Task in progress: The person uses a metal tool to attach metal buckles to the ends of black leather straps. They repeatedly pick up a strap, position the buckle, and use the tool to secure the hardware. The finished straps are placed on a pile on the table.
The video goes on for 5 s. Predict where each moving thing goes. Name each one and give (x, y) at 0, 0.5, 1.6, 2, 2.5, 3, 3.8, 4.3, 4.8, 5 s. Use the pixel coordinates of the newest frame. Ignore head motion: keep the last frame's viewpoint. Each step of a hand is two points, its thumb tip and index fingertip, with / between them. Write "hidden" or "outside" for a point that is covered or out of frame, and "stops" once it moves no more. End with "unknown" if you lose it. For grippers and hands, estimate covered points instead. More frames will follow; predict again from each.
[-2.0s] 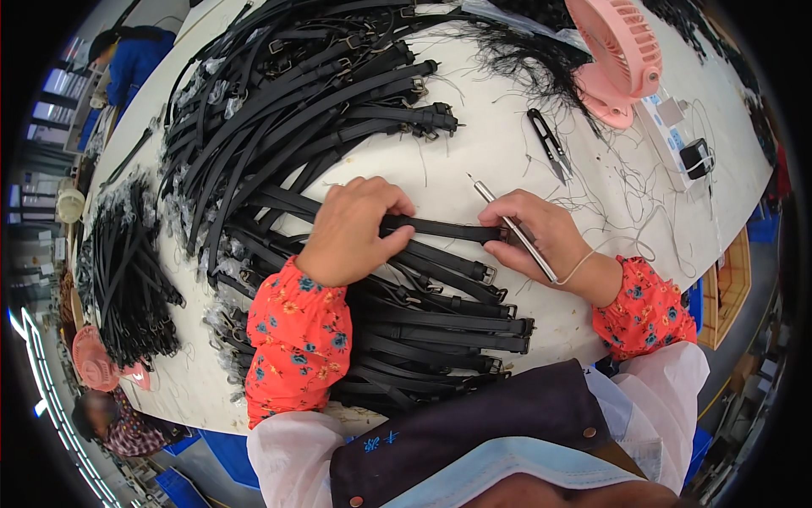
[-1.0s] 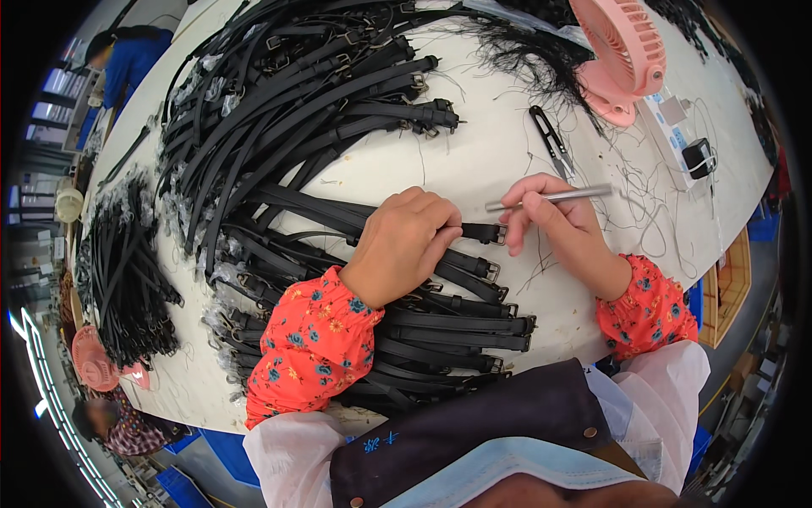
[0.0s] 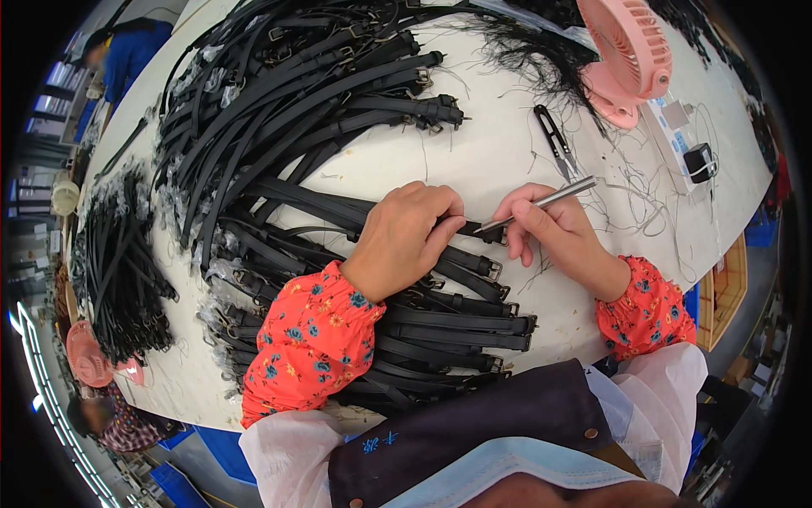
silver pen-shaped metal tool: (537, 203) (540, 201) (556, 186) (553, 184) (555, 183) (541, 194) (534, 205) (542, 196) (529, 201) (527, 202)
left hand: (456, 223)/(451, 217) (454, 215)/(450, 207) (458, 243)/(462, 215) (462, 229)/(465, 221) (466, 245)/(472, 223) (462, 231)/(461, 225) (462, 227)/(459, 225) (458, 228)/(456, 224) (458, 233)/(456, 229) (459, 233)/(456, 231)
right hand: (517, 202)/(498, 221) (519, 199)/(496, 215) (539, 177)/(511, 186) (538, 175)/(511, 192) (542, 171)/(512, 187) (524, 190)/(503, 216) (514, 203)/(498, 228) (523, 188)/(502, 218) (509, 200)/(495, 228) (508, 200)/(494, 230)

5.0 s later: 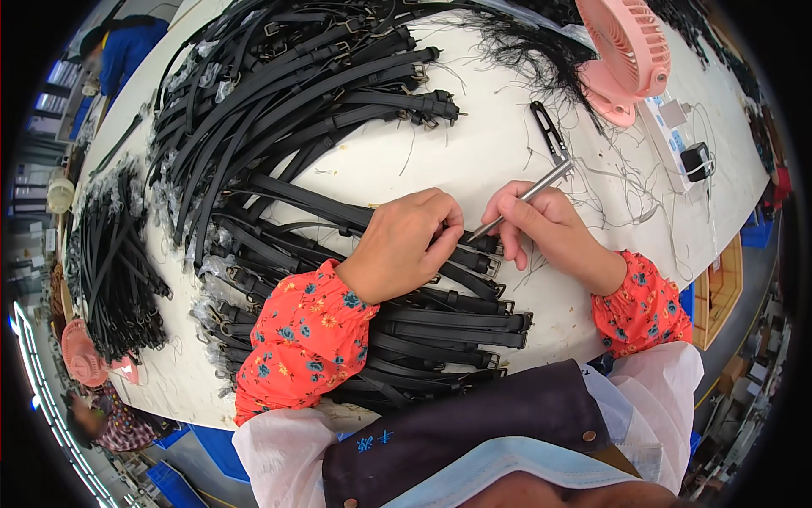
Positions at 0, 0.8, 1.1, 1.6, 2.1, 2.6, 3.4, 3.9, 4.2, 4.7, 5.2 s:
silver pen-shaped metal tool: (523, 198) (525, 197) (532, 189) (544, 180) (530, 194) (527, 196) (527, 222) (517, 260) (548, 221) (517, 222) (506, 227)
black leather strap with buckle: (368, 216) (367, 215) (372, 216) (373, 215) (374, 216) (375, 215) (340, 244) (374, 244) (374, 244) hidden hidden
black leather strap with buckle: hidden hidden hidden hidden hidden hidden hidden (312, 131) (324, 182) (388, 209) (369, 192)
left hand: (454, 229)/(451, 227) (450, 217)/(449, 205) (454, 236)/(458, 222) (458, 242)/(467, 229) (459, 227)/(456, 225) (459, 227)/(453, 226) (434, 283)/(431, 279) (360, 156)/(360, 121) (406, 200)/(411, 193) (412, 192)/(409, 170) (448, 240)/(454, 213)
right hand: (503, 196)/(490, 226) (507, 192)/(491, 223) (514, 181)/(496, 212) (528, 169)/(507, 199) (511, 190)/(495, 217) (506, 195)/(491, 220) (503, 224)/(478, 223) (489, 271)/(472, 260) (518, 222)/(500, 209) (492, 225)/(481, 210) (487, 251)/(478, 221)

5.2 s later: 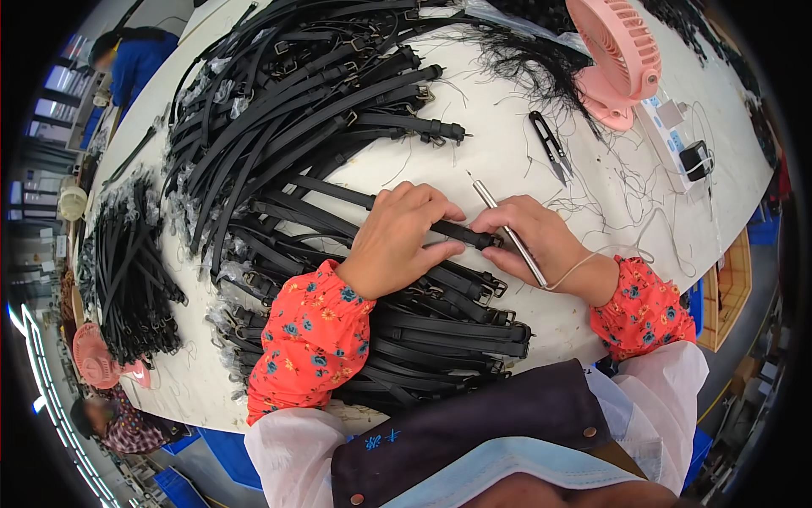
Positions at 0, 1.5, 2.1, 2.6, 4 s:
silver pen-shaped metal tool: (509, 234) (531, 201) (527, 202) (522, 205) (546, 183)
left hand: (454, 247)/(458, 222) (458, 229)/(450, 227) (457, 229)/(451, 229) (457, 229)/(451, 229) (456, 242)/(462, 226)
right hand: (491, 258)/(481, 228) (511, 198)/(494, 225) (507, 201)/(490, 224) (503, 203)/(486, 227) (535, 172)/(507, 193)

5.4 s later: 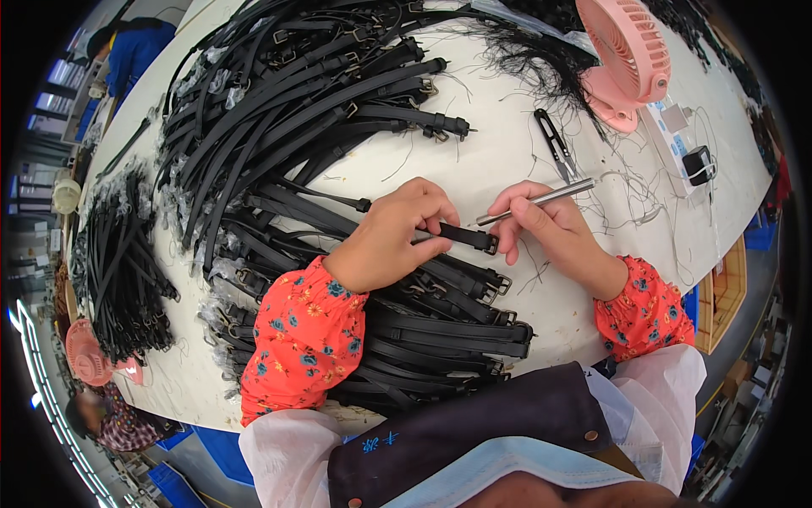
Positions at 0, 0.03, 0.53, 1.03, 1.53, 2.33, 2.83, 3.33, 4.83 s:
silver pen-shaped metal tool: (535, 201) (536, 201) (531, 205) (528, 208) (527, 208) (502, 253) (506, 259) (505, 277) (522, 234)
black leather strap with buckle: hidden hidden hidden hidden hidden hidden hidden (290, 129) (367, 205)
left hand: (446, 234)/(448, 218) (446, 239)/(449, 223) (448, 235)/(447, 227) (451, 231)/(449, 223) (451, 229)/(448, 223) (353, 139)/(351, 141) (151, 167)/(148, 169) (320, 155)/(312, 129) (465, 241)/(476, 226)
right hand: (516, 201)/(491, 217) (516, 200)/(491, 218) (513, 205)/(490, 222) (510, 208)/(487, 226) (509, 207)/(485, 226) (483, 262)/(473, 254) (486, 265)/(476, 260) (488, 281)/(477, 281) (500, 248)/(491, 230)

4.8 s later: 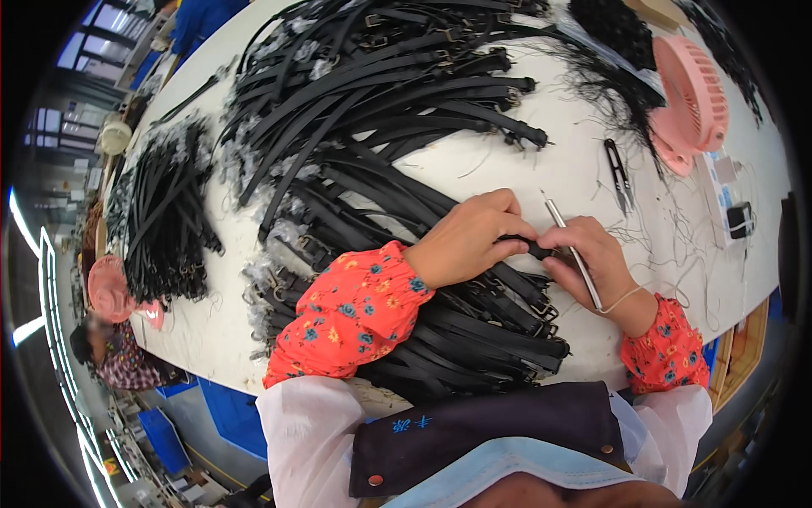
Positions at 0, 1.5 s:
silver pen-shaped metal tool: (574, 253) (585, 231)
left hand: (520, 249)/(532, 237) (510, 238)/(510, 233)
right hand: (550, 262)/(547, 243) (563, 230)/(541, 238)

